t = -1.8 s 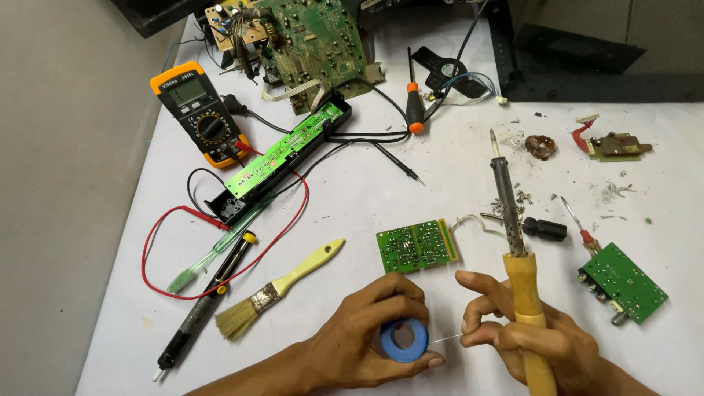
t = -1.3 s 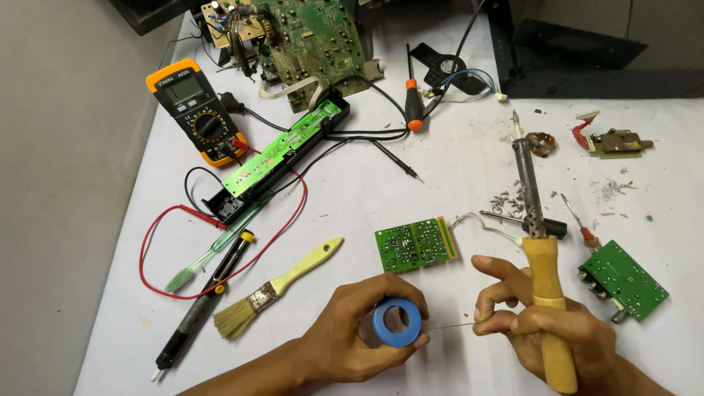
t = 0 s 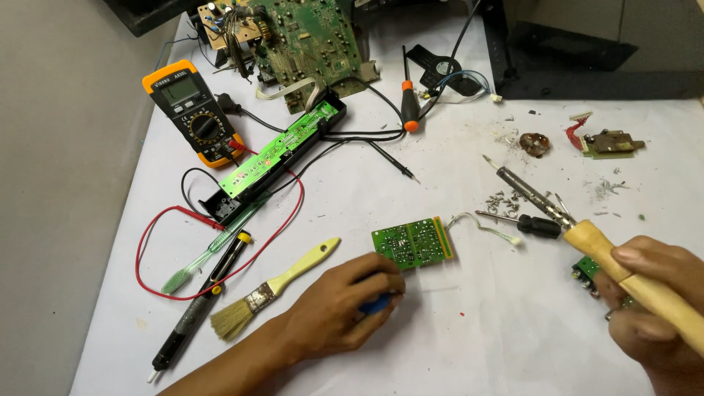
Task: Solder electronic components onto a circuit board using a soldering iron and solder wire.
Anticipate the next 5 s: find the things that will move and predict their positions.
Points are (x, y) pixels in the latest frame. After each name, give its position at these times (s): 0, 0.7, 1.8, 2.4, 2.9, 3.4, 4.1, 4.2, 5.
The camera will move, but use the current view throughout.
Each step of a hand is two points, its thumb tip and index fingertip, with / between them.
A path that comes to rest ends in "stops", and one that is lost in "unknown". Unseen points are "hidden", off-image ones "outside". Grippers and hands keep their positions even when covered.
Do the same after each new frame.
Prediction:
soldering iron with wooden handle: (588, 239) (592, 170) (572, 192) (558, 211) (553, 213) (544, 217) (697, 168) (673, 162) (629, 162)
blue spool of solder wire: (376, 303) (358, 277) (361, 229) (360, 220) stops
left hand: (396, 299)/(403, 294) (380, 269)/(383, 254) (381, 213)/(383, 211) (378, 219)/(385, 212) stops
right hand: (652, 319)/(618, 257) (649, 171)/(621, 167) (613, 182)/(584, 184) (584, 201)/(577, 201) (581, 200)/(567, 206) (568, 205)/(558, 212) outside outside/(696, 161) (644, 158)/(658, 156)

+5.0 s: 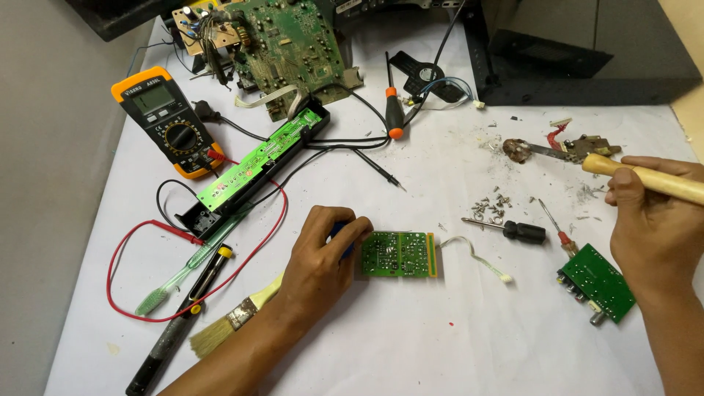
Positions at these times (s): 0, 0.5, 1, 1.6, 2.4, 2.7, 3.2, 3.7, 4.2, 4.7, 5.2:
soldering iron with wooden handle: (607, 167) (590, 195) (532, 227) (523, 227) (521, 228) (522, 228) (521, 229) (521, 228) (525, 227) (523, 230) (521, 232)
right hand: (621, 164)/(634, 161) (631, 183)/(617, 191) (555, 213)/(551, 224) (543, 215)/(541, 226) (542, 216)/(538, 228) (541, 216)/(539, 228) (542, 216)/(540, 229) (542, 216)/(540, 228) (548, 213)/(545, 226) (545, 217)/(541, 228) (543, 219)/(538, 232)

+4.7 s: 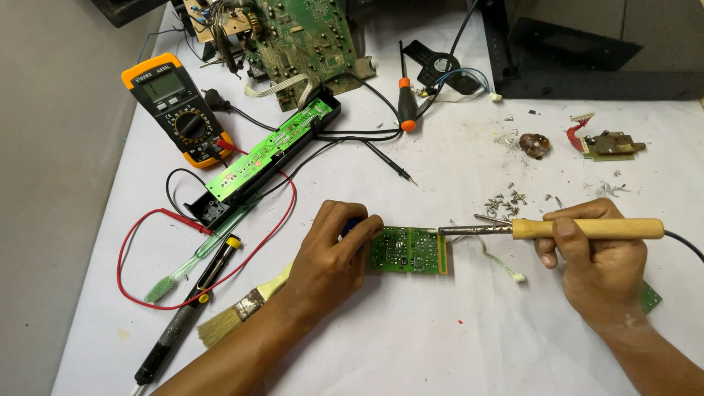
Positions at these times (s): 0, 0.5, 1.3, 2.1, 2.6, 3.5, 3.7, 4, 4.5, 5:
soldering iron with wooden handle: (538, 229) (536, 232) (531, 231) (539, 229) (524, 240) stops
blue spool of solder wire: (351, 225) (345, 232) (332, 228) (335, 228) (338, 230) stops
left hand: (373, 227)/(377, 221) (364, 232)/(370, 228) (355, 225)/(358, 218) (355, 226)/(363, 224) (359, 230)/(364, 227) stops
right hand: (562, 217)/(557, 227) (560, 219)/(554, 232) (555, 221)/(547, 227) (566, 217)/(556, 226) (547, 228)/(542, 235) (545, 229)/(539, 236) stops

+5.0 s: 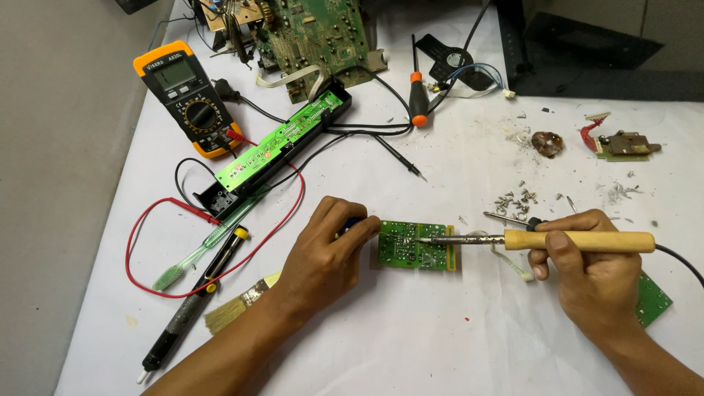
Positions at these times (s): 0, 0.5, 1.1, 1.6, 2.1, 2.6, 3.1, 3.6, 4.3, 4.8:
left hand: (364, 226)/(377, 224) (368, 227)/(379, 224) (374, 228)/(381, 224) (371, 227)/(379, 222) (375, 230)/(381, 226) stops

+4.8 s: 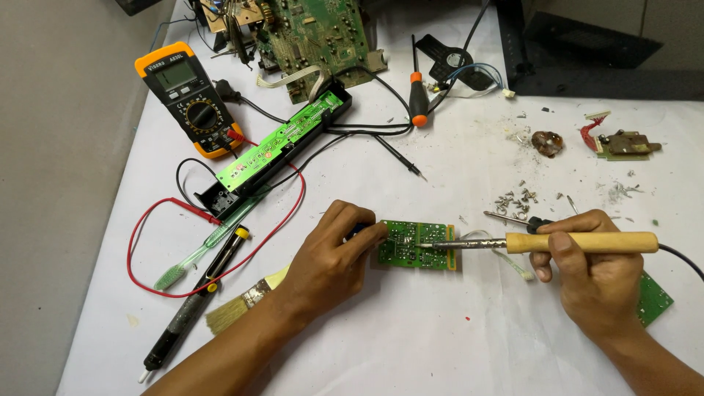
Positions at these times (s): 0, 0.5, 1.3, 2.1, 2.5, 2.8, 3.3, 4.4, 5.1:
right hand: (557, 230)/(550, 237) (555, 231)/(548, 238) (554, 230)/(547, 237) (555, 231)/(548, 238) (558, 230)/(549, 237) (561, 230)/(550, 236) (570, 225)/(557, 233) (548, 244)/(546, 244) (545, 246)/(544, 243)

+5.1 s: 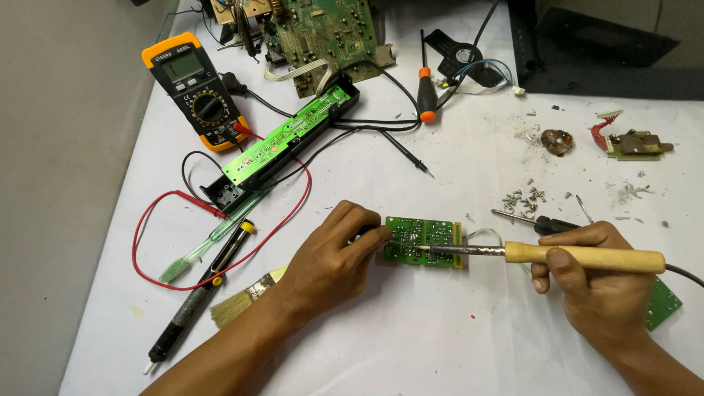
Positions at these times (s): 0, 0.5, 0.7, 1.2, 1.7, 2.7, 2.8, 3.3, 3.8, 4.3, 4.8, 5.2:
soldering iron with wooden handle: (531, 253) (531, 254) (531, 254) (531, 254) (538, 253) (659, 168) (653, 168) (656, 168) (592, 216) (544, 244) (538, 246) (535, 247)
blue spool of solder wire: (362, 232) (362, 232) (362, 232) (363, 241) (364, 244) (368, 256) (371, 258) (370, 258) (371, 254) (365, 244) stops
left hand: (379, 232)/(387, 232) (378, 232)/(388, 232) (377, 233)/(388, 232) (372, 235)/(390, 235) (368, 237)/(391, 235) (385, 243)/(391, 237) (386, 245)/(392, 240) (385, 245)/(394, 241) (387, 241)/(390, 233) (375, 244)/(389, 239) (371, 240)/(387, 238) (370, 241)/(388, 239)
right hand: (554, 245)/(552, 243) (553, 247)/(551, 243) (554, 247)/(550, 244) (553, 248)/(551, 245) (565, 244)/(561, 242) (675, 165)/(691, 167) (668, 165)/(690, 166) (674, 165)/(691, 168) (635, 205)/(622, 214) (573, 235)/(563, 238) (565, 235)/(556, 239) (561, 239)/(552, 239)

